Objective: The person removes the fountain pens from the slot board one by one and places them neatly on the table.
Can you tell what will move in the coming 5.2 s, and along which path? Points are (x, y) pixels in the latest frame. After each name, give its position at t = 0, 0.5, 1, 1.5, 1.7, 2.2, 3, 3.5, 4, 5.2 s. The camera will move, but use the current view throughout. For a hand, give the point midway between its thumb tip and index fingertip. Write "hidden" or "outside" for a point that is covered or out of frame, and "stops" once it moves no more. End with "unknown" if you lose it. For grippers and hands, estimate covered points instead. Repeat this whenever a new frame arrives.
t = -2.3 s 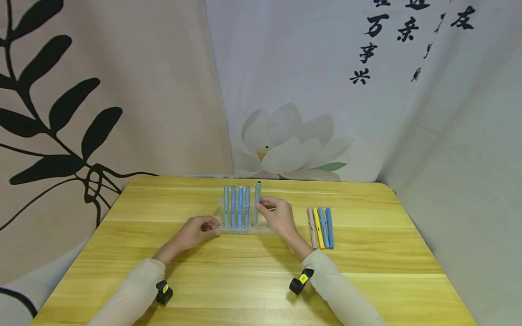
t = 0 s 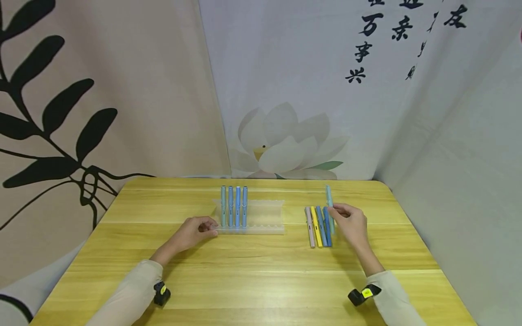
pale green fountain pen: (331, 209) (336, 219) (338, 224) (336, 226) stops
right hand: (324, 206) (330, 215) (332, 220) (330, 221) (329, 222) (324, 215) (288, 205) (261, 207) (246, 210) (240, 205)

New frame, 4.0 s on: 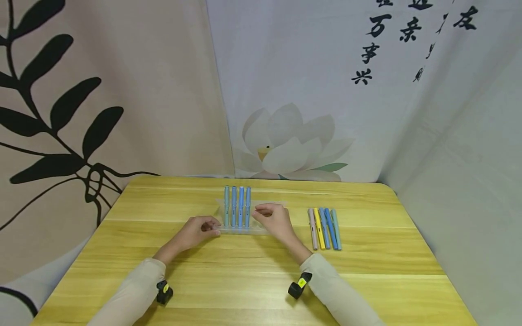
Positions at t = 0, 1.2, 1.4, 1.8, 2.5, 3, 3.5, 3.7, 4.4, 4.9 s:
gray-blue fountain pen: (248, 208) (249, 206) (251, 204) (263, 200) (295, 198) (320, 201) (336, 208) (339, 212) (345, 223) (346, 228)
right hand: (249, 210) (243, 205) (244, 202) (256, 200) (288, 198) (312, 200) (327, 207) (331, 209) (339, 219) (339, 223)

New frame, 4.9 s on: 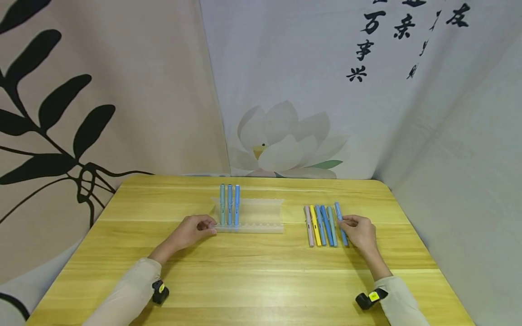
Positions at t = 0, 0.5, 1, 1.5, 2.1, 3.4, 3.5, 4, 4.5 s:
right hand: (335, 220) (333, 221) (334, 219) (320, 209) (287, 204) (235, 207) stops

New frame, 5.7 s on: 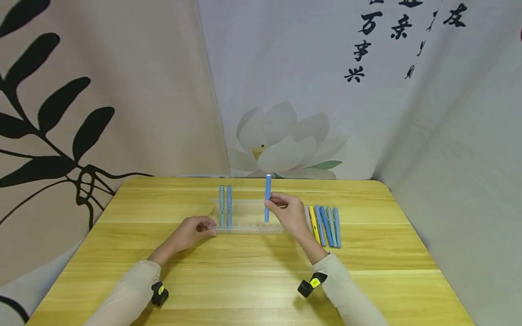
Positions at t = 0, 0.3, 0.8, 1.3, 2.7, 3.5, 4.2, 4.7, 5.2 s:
bright blue fountain pen: (268, 198) (283, 198) (307, 197) (325, 202) (349, 223) (347, 227) stops
right hand: (261, 198) (276, 198) (301, 198) (318, 201) (342, 219) (339, 223) (339, 220) (323, 209) (298, 203)

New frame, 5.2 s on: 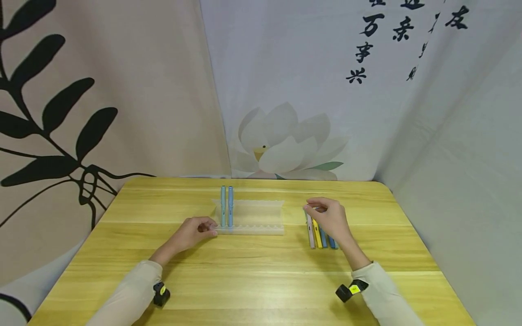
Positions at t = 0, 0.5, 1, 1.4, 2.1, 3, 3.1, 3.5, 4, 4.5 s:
gray-blue fountain pen: (231, 207) (231, 207) (231, 207) (231, 207) (231, 208) (232, 205) (232, 204) (236, 202) (250, 199) (270, 200)
right hand: (300, 204) (275, 206) (251, 209) (238, 211) (226, 209) (225, 206) (226, 205) (230, 203) (244, 201) (263, 201)

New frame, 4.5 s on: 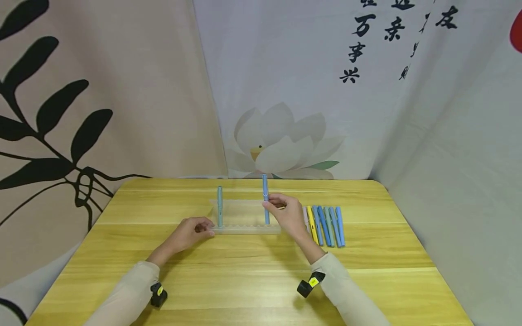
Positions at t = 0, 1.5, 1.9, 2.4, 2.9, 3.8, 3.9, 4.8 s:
gray-blue fountain pen: (266, 199) (332, 206) (345, 213) (350, 222) (349, 225) (346, 226) (346, 226) hidden
right hand: (259, 200) (325, 207) (338, 212) (343, 220) (343, 221) (343, 223) (343, 221) (310, 203)

